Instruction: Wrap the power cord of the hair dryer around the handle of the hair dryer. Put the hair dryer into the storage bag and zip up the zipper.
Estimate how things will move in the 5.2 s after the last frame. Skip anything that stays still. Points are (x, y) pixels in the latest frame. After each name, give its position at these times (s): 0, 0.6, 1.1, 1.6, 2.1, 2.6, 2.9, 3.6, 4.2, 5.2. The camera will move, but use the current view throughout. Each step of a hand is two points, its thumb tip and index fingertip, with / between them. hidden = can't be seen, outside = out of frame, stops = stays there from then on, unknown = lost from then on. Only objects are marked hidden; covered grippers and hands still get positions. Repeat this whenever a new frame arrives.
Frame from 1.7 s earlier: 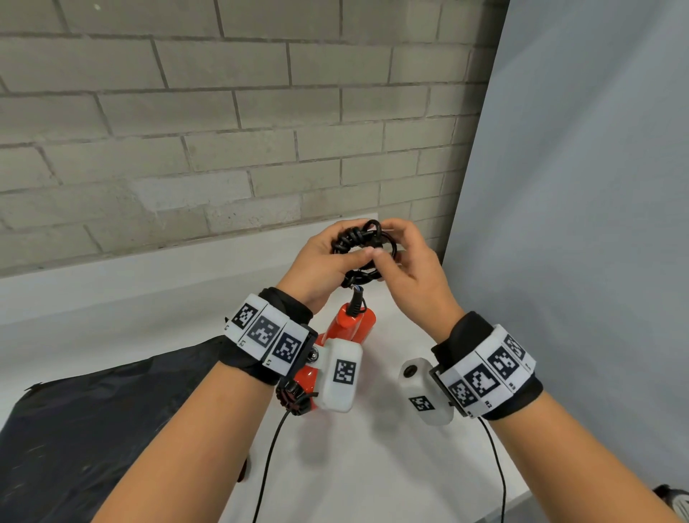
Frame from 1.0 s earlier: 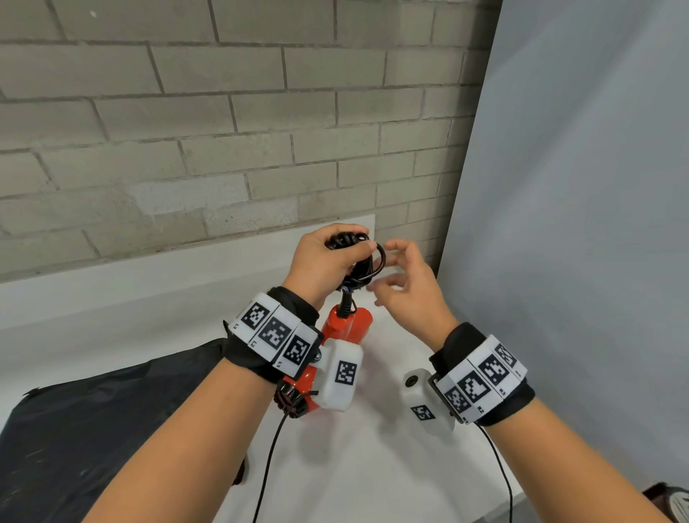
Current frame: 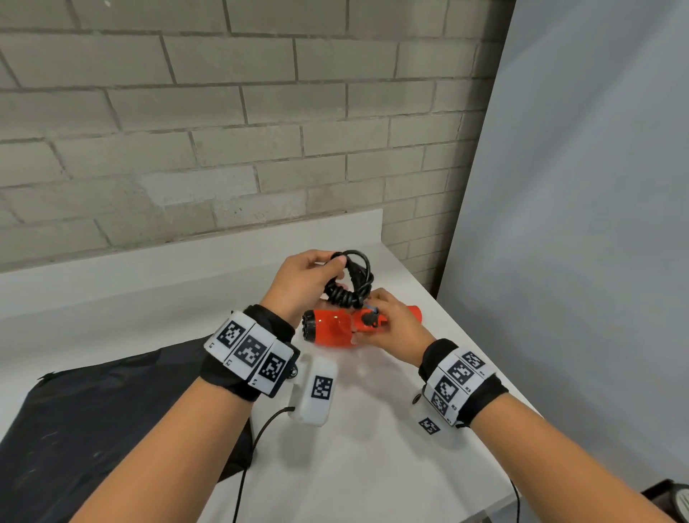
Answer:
orange hair dryer with black cord: (350, 326) (360, 311) (353, 318) (355, 318) (324, 315) stops
black zippered storage bag: (105, 421) (105, 421) (105, 421) (105, 421) (105, 421) (97, 400) (81, 340) (39, 332) (136, 316) (185, 359)
left hand: (344, 255)/(347, 257) (310, 353)/(314, 346) (330, 418)/(334, 395) (343, 443)/(353, 417) (227, 367)/(225, 345) (210, 339)/(215, 333) (226, 289)/(233, 289) (255, 312)/(261, 296) (214, 311)/(247, 302) (208, 388)/(212, 344)
right hand: (348, 340)/(347, 315) (345, 380)/(336, 345) (340, 386)/(323, 355) (345, 375)/(332, 346) (301, 369)/(307, 342) (226, 357)/(218, 324) (244, 309)/(247, 310) (277, 262)/(281, 274) (316, 296)/(332, 271) (309, 337)/(317, 330)

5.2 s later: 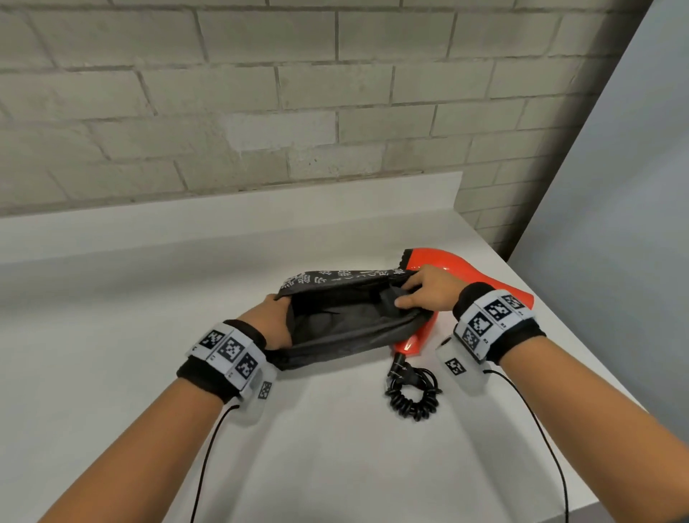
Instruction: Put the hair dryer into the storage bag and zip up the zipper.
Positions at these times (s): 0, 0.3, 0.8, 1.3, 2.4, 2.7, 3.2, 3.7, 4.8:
orange hair dryer with black cord: (454, 269) (454, 269) (458, 275) (512, 197) (401, 237) (381, 253) (375, 272) (347, 225) hidden
black zippered storage bag: (347, 318) (325, 297) (339, 298) (357, 312) (367, 294) (373, 298) (387, 319) (410, 286) (400, 274)
left hand: (291, 342)/(292, 299) (278, 320)/(262, 286) (293, 319)/(274, 270) (296, 313)/(322, 286) (312, 247)/(337, 209) (317, 222)/(355, 195) (386, 257)/(395, 224) (361, 236)/(362, 201) (321, 203)/(330, 203)
right hand: (395, 303)/(400, 296) (421, 305)/(421, 291) (411, 313)/(416, 300) (455, 209)/(468, 201) (412, 304)/(389, 290) (405, 308)/(383, 295) (406, 324)/(379, 308) (501, 251)/(480, 241) (486, 192)/(491, 163)

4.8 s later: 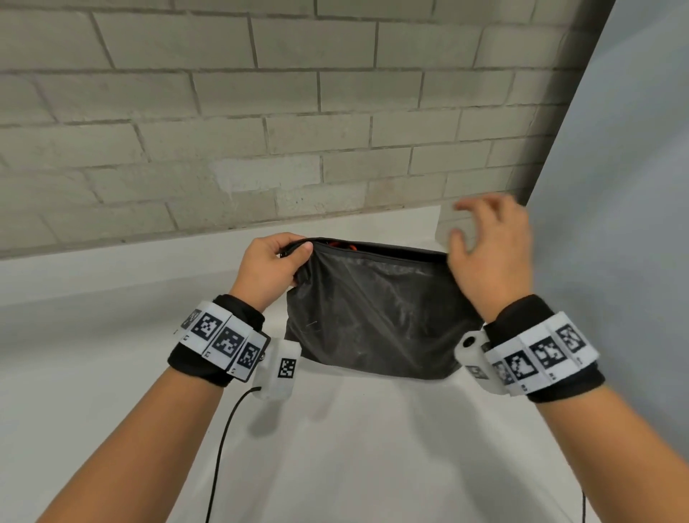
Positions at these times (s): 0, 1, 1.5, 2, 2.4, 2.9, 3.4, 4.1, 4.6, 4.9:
black zippered storage bag: (377, 310) (352, 327) (356, 331) (356, 333) (359, 332) (367, 321) (353, 323) (374, 307) (380, 310) (385, 303)
left hand: (307, 241)/(315, 241) (321, 264)/(309, 241) (333, 263)/(325, 250) (331, 265)/(324, 254) (333, 261)/(331, 251) (325, 257)/(332, 248) (339, 259)/(341, 246) (292, 239)/(291, 243) (304, 275)/(327, 279) (322, 284)/(329, 268)
right hand: (457, 229)/(459, 203) (312, 265)/(300, 254) (334, 264)/(322, 250) (328, 260)/(318, 256) (333, 261)/(317, 253) (378, 260)/(369, 259) (338, 241)/(342, 245) (488, 265)/(492, 263) (494, 250)/(495, 251) (483, 256)/(476, 248)

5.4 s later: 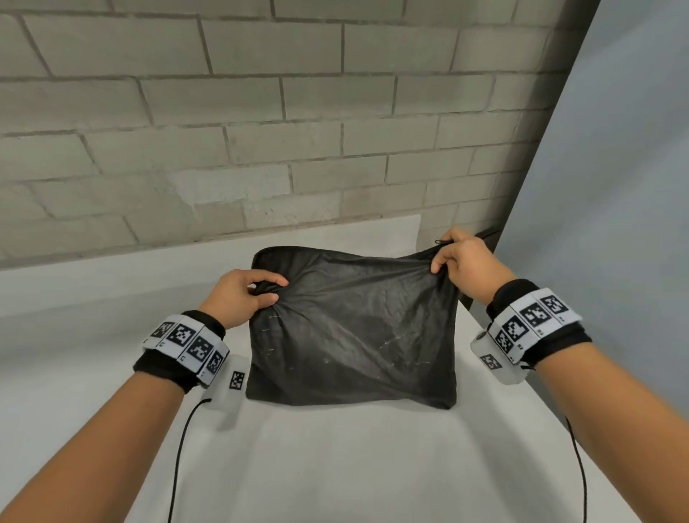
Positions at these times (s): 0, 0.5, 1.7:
black zippered storage bag: (355, 329) (353, 321) (353, 295)
left hand: (277, 298)/(288, 285) (276, 283)/(290, 271) (293, 289)/(292, 272)
right hand: (450, 262)/(434, 271) (420, 259)/(412, 265) (407, 264)/(400, 252)

